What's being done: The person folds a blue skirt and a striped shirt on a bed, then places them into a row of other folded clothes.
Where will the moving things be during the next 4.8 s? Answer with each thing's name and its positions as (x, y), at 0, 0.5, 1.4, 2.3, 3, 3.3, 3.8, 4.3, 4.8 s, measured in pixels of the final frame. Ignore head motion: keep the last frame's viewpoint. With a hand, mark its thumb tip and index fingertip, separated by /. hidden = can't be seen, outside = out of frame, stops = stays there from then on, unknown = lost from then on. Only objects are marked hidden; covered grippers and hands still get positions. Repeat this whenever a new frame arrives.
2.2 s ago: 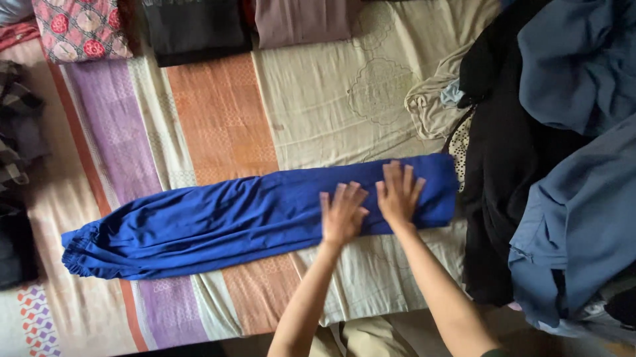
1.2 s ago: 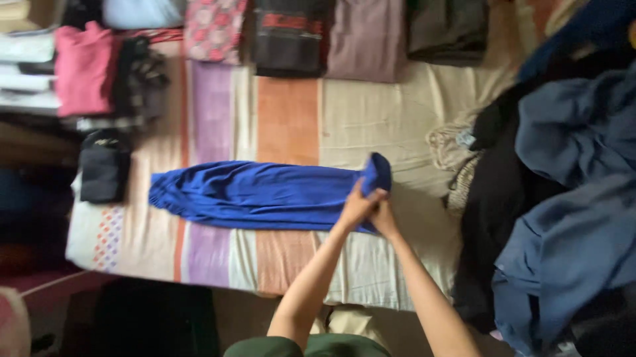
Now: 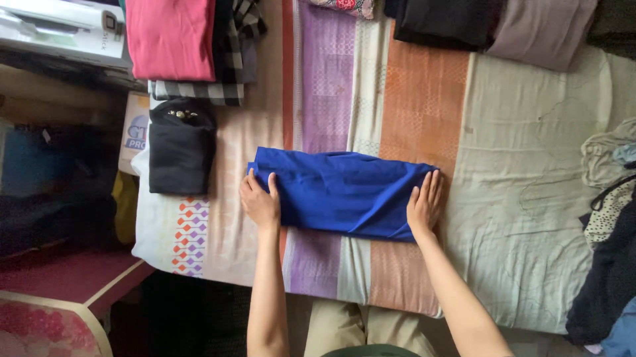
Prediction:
left hand: (271, 174)/(252, 169) (251, 165)/(246, 171) (260, 174)/(241, 172) (436, 179)/(433, 171) (329, 194)/(319, 177) (281, 173)/(254, 161) (326, 175)/(312, 157) (306, 214)/(297, 212) (287, 197)/(283, 187)
right hand: (415, 186)/(430, 171) (415, 187)/(428, 172) (439, 179)/(439, 177) (431, 237)/(429, 240) (432, 217)/(433, 205) (394, 178)/(398, 159) (390, 177)/(401, 157) (356, 173)/(362, 153) (328, 176)/(331, 153)

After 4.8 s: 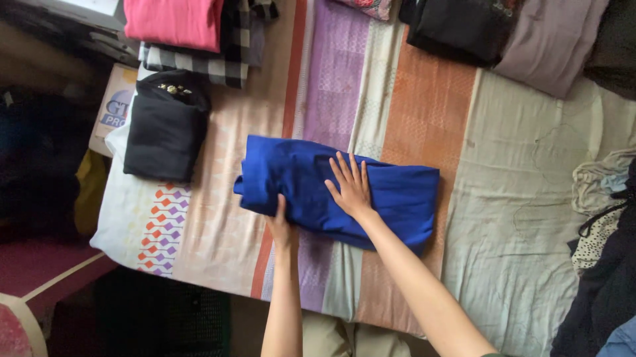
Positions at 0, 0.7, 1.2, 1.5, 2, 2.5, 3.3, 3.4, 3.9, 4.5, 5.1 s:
blue skirt: (333, 196) (367, 200) (377, 213) (373, 212) (372, 214) (361, 220) (358, 246) (359, 249) (341, 259) (341, 206) outside
left hand: (282, 197)/(278, 187) (400, 237)/(406, 224) (389, 220)/(389, 194) (386, 222)/(384, 194) (387, 220)/(382, 191) (339, 211)/(316, 179) (331, 281)/(334, 268) (324, 276)/(334, 271) (334, 291)/(332, 270) (308, 253)/(302, 225) outside
right hand: (327, 181)/(332, 156) (402, 201)/(411, 184) (404, 213)/(414, 190) (394, 207)/(409, 187) (391, 207)/(408, 186) (402, 257)/(404, 252) (377, 269)/(366, 262) (383, 273)/(370, 270) (378, 273)/(379, 248) (378, 241)/(386, 216) outside

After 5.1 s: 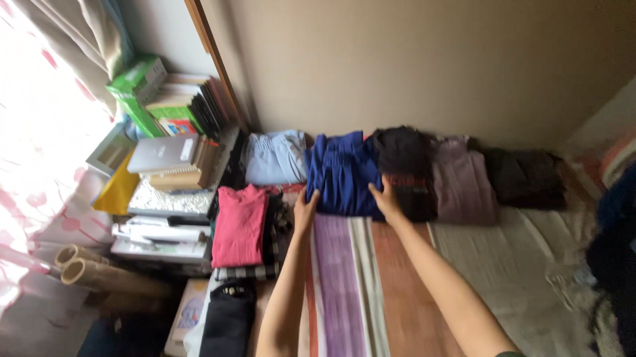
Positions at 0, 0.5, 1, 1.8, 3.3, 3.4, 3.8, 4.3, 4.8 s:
blue skirt: (344, 175) (332, 175) (332, 175) (332, 175) (306, 125) (297, 114) (273, 135) stops
left hand: (317, 191)/(309, 185) (334, 262)/(332, 255) (327, 338)/(328, 326) (327, 296)/(313, 280) (309, 303)/(304, 281) (309, 302)/(304, 280) (313, 300)/(306, 281) (316, 296)/(304, 282) (433, 331)/(425, 313)
right hand: (368, 183)/(374, 172) (372, 270)/(374, 259) (385, 336)/(380, 326) (356, 293)/(351, 286) (317, 122)/(309, 122) (311, 117)/(303, 118) (301, 197)/(297, 199) unknown

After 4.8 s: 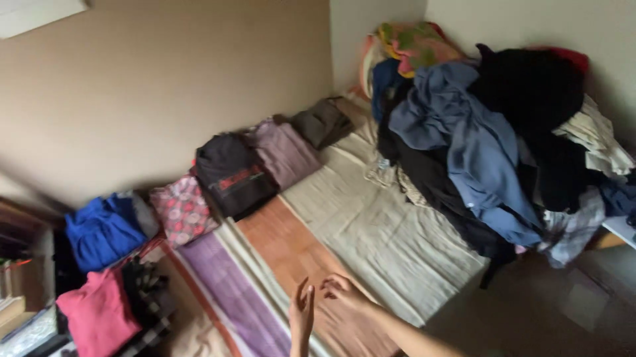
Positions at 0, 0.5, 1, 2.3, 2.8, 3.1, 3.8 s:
striped long-sleeved shirt: hidden hidden hidden (565, 125) (502, 148) (471, 166) (407, 198)
left hand: (310, 286)/(305, 276) (340, 295)/(334, 289) (377, 272)/(373, 265) (472, 172)/(469, 170) (460, 159)/(454, 157) (435, 170)/(434, 168) (368, 222)/(358, 210)
right hand: (327, 280)/(322, 279) (379, 265)/(373, 267) (434, 255)/(425, 250) (563, 119)/(560, 126) (466, 183)/(453, 180) (482, 151)/(478, 151) (402, 164)/(401, 161)

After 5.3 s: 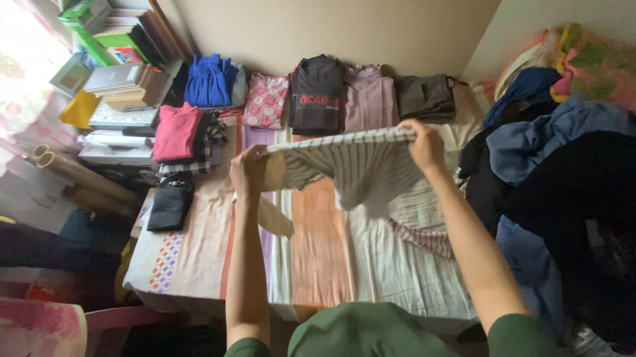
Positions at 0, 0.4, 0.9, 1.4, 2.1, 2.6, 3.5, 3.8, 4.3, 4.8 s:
striped long-sleeved shirt: (343, 171) (340, 174) (336, 137) (349, 126) (351, 190) (359, 203) (358, 200) (364, 202) (360, 209) (363, 219)
left hand: (268, 153)/(265, 145) (235, 159)/(235, 157) (251, 117)/(245, 102) (279, 183)/(271, 170) (278, 194)/(276, 186) (298, 213)/(290, 213) (280, 191)/(280, 186) (348, 234)/(358, 228) (288, 224)/(298, 229) (289, 231)/(294, 230)
right hand: (410, 136)/(401, 126) (434, 131)/(431, 120) (416, 79)/(404, 80) (423, 145)/(417, 134) (425, 213)/(426, 215) (430, 224)/(438, 231) (366, 220)/(366, 215) (350, 215)/(356, 213) (419, 217)/(422, 216) (436, 224)/(439, 230)

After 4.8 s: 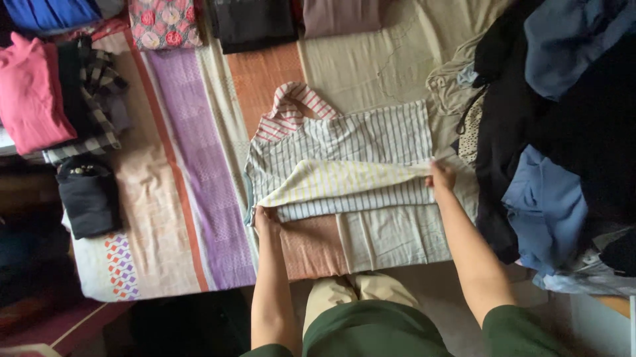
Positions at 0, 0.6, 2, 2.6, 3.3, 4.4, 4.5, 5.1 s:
striped long-sleeved shirt: (343, 167) (344, 164) (337, 159) (338, 175) (338, 183) (345, 173) stops
left hand: (255, 201)/(262, 197) (268, 191)/(273, 189) (270, 114)/(260, 101) (255, 185)/(247, 174) (272, 189)/(265, 185) (281, 201)/(279, 179) (282, 201)/(278, 175) (278, 183)/(276, 176)
right hand: (432, 158)/(435, 163) (425, 159)/(423, 166) (397, 109)/(399, 84) (415, 179)/(415, 165) (388, 160)/(384, 150) (369, 169)/(370, 168) (382, 185)/(382, 183) (418, 174)/(413, 145)

